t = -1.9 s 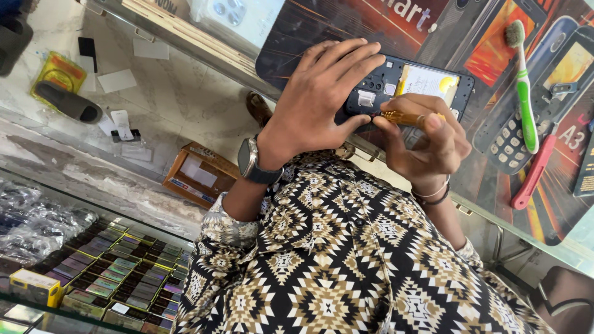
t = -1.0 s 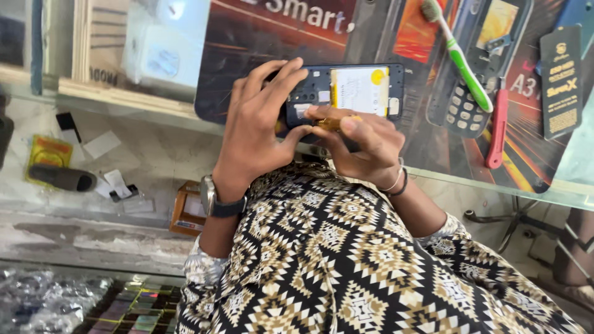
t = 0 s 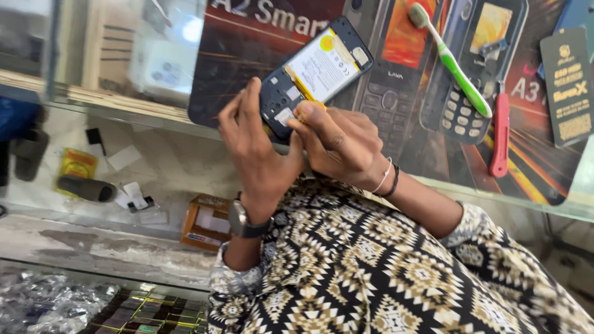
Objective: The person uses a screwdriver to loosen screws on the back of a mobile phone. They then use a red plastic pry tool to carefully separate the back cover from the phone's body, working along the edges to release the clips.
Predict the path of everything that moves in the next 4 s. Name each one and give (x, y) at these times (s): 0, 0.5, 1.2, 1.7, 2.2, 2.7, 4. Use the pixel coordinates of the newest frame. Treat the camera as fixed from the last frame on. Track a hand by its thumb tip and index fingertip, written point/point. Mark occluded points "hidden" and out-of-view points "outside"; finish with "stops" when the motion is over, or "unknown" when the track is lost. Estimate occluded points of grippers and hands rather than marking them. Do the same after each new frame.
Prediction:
opened smartphone with exposed battery: (314, 78) (303, 69) (309, 68) (334, 69) (351, 66) (354, 85) (339, 56)
gold screwdriver: (311, 109) (326, 99) (518, 49) (505, 56) (533, 35) stops
red plastic pry tool with metal blade: (501, 133) (501, 133) (501, 133) (501, 133) (501, 133) (484, 146) (417, 176)
left hand: (297, 125)/(255, 79) (304, 129)/(254, 87) (316, 129)/(276, 86) (353, 128)/(324, 82) (368, 136)/(344, 93) (370, 150)/(360, 120) (373, 158)/(346, 89)
right hand: (295, 121)/(311, 103) (303, 110)/(325, 86) (469, 76)/(554, 48) (483, 70)/(507, 50) (474, 153)/(508, 113) (475, 172)/(506, 152) (379, 183)/(386, 158)

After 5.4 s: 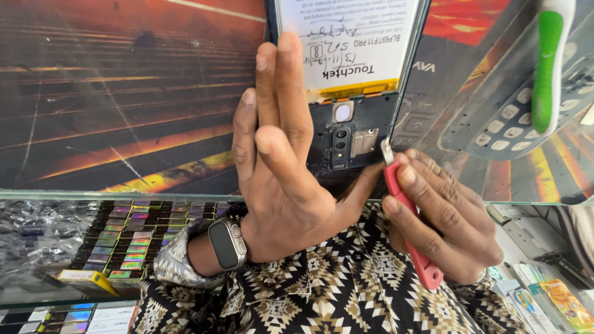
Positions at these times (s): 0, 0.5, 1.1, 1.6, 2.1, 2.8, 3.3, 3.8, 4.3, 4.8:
opened smartphone with exposed battery: (349, 65) (347, 72) (361, 77) (363, 81) (363, 81) (372, 83) (372, 85) (372, 84) (371, 88) (372, 83)
left hand: (366, 167)/(256, 138) (358, 165)/(263, 127) (379, 152)/(295, 79) (381, 151)/(298, 77) (378, 154)/(298, 76) (375, 155)/(311, 74) (374, 154)/(307, 75) (374, 153)/(308, 75) (366, 157)/(307, 72) (377, 151)/(305, 72)
right hand: (380, 220)/(393, 194) (388, 223)/(399, 195) (387, 212)/(396, 195) (389, 207)/(395, 197) (390, 205)/(392, 196) (399, 198)/(396, 195) (404, 194)/(397, 192) (398, 195)/(396, 195) (409, 195)/(407, 190) (406, 193)/(411, 185)

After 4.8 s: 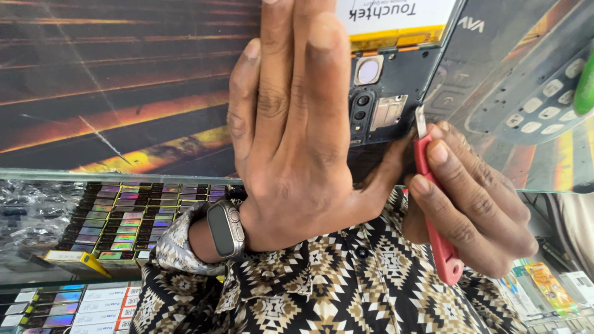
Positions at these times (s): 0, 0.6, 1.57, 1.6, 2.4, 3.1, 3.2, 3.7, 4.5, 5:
red plastic pry tool with metal blade: (435, 204) (433, 203) (427, 198) (427, 197) (423, 201) (431, 205) (431, 203) (432, 203) (435, 197) (436, 194)
left hand: (391, 129)/(315, 26) (383, 136)/(320, 26) (401, 128)/(309, 25) (401, 128)/(310, 25) (397, 134)/(322, 31) (399, 131)/(329, 30) (400, 130)/(330, 32) (401, 126)/(332, 28) (406, 124)/(333, 31) (407, 124)/(336, 29)
right hand: (417, 177)/(426, 169) (424, 179)/(426, 171) (414, 180)/(422, 170) (413, 180)/(421, 171) (415, 173)/(414, 175) (416, 181)/(422, 173) (415, 182)/(423, 172) (423, 171)/(424, 166) (422, 168)/(428, 162) (429, 169)/(430, 163)

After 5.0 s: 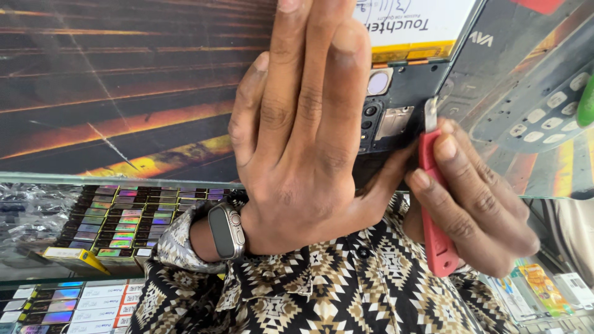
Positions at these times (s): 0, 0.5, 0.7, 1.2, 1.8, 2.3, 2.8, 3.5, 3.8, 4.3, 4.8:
opened smartphone with exposed battery: (408, 52) (408, 53) (407, 55) (405, 58) (386, 115) (364, 142) (363, 146) (354, 72) (362, 80) (368, 71) (388, 67)
red plastic pry tool with metal blade: (435, 197) (432, 204) (433, 203) (447, 208) (420, 303) stops
left hand: (409, 130)/(341, 36) (412, 127)/(341, 33) (415, 127)/(340, 34) (407, 132)/(339, 33) (389, 145)/(318, 103) (379, 154)/(262, 134) (374, 159)/(275, 154) (357, 154)/(288, 134) (364, 153)/(279, 126) (371, 147)/(292, 108) (379, 142)/(297, 105)
right hand: (429, 173)/(430, 167) (432, 178)/(431, 171) (432, 178)/(430, 173) (432, 173)/(438, 169) (506, 146)/(498, 148) (435, 110)/(441, 106) (424, 115)/(433, 102) (377, 88)/(404, 99) (397, 66)/(412, 78) (395, 74)/(409, 33) (407, 73)/(410, 42)

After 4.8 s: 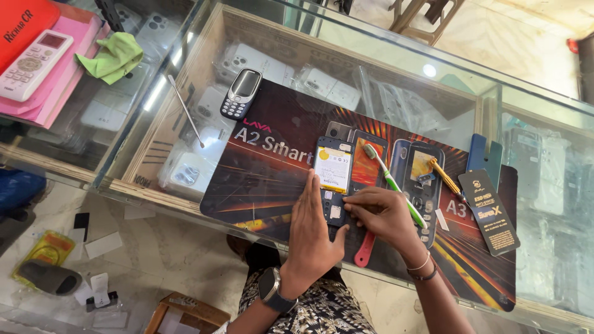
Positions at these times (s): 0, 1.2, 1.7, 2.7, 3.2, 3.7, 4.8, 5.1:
opened smartphone with exposed battery: (332, 178) (336, 178) (336, 179) (334, 184) (335, 185) (336, 184) (338, 192) (338, 192)
red plastic pry tool with metal blade: (367, 246) (367, 246) (367, 246) (367, 246) (367, 246) (367, 246) (386, 246) (433, 239)
left hand: (345, 227)/(313, 174) (346, 228)/(317, 175) (348, 229)/(318, 175) (346, 231)/(315, 180) (347, 232)/(316, 183) (349, 232)/(319, 184) (331, 240)/(302, 202) (343, 240)/(307, 198)
right hand: (349, 208)/(347, 199) (351, 220)/(353, 215) (351, 215)/(363, 208) (413, 196)/(410, 198) (391, 182)/(396, 191) (382, 189)/(377, 187) (403, 244)/(402, 235) (442, 244)/(453, 239)

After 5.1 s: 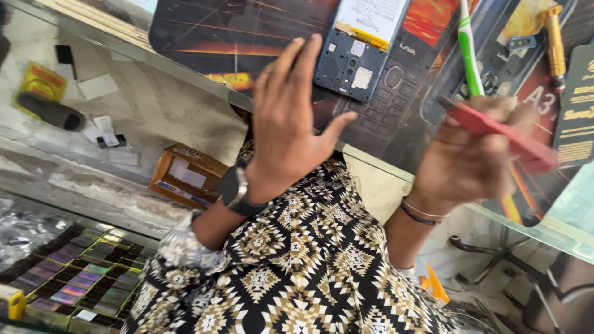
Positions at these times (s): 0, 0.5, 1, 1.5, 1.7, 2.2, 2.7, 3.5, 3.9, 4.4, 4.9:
opened smartphone with exposed battery: (362, 39) (363, 37) (386, 41) (386, 40) (387, 40) (389, 50) (405, 78) (414, 67) (420, 72) (425, 64) (426, 61)
red plastic pry tool with metal blade: (499, 133) (420, 113) (386, 123) (389, 117) (382, 124) (395, 124) (404, 150) (403, 127) (398, 137) (399, 134) (399, 127)
left hand: (350, 114)/(309, 40) (369, 104)/(323, 17) (372, 108)/(347, 32) (375, 110)/(351, 31) (374, 111)/(357, 32) (382, 119)/(381, 57) (381, 112)/(416, 64) (378, 112)/(432, 44) (389, 116)/(422, 54) (393, 114)/(411, 56) (394, 101)/(408, 54)
right hand: (495, 141)/(512, 136) (404, 113)/(419, 102) (380, 120)/(395, 113) (385, 120)/(397, 115) (384, 124)/(395, 119) (393, 131)/(400, 117) (395, 148)/(396, 140) (386, 145)/(387, 134) (386, 152)/(385, 144) (383, 149)/(388, 141) (391, 142)/(393, 135)

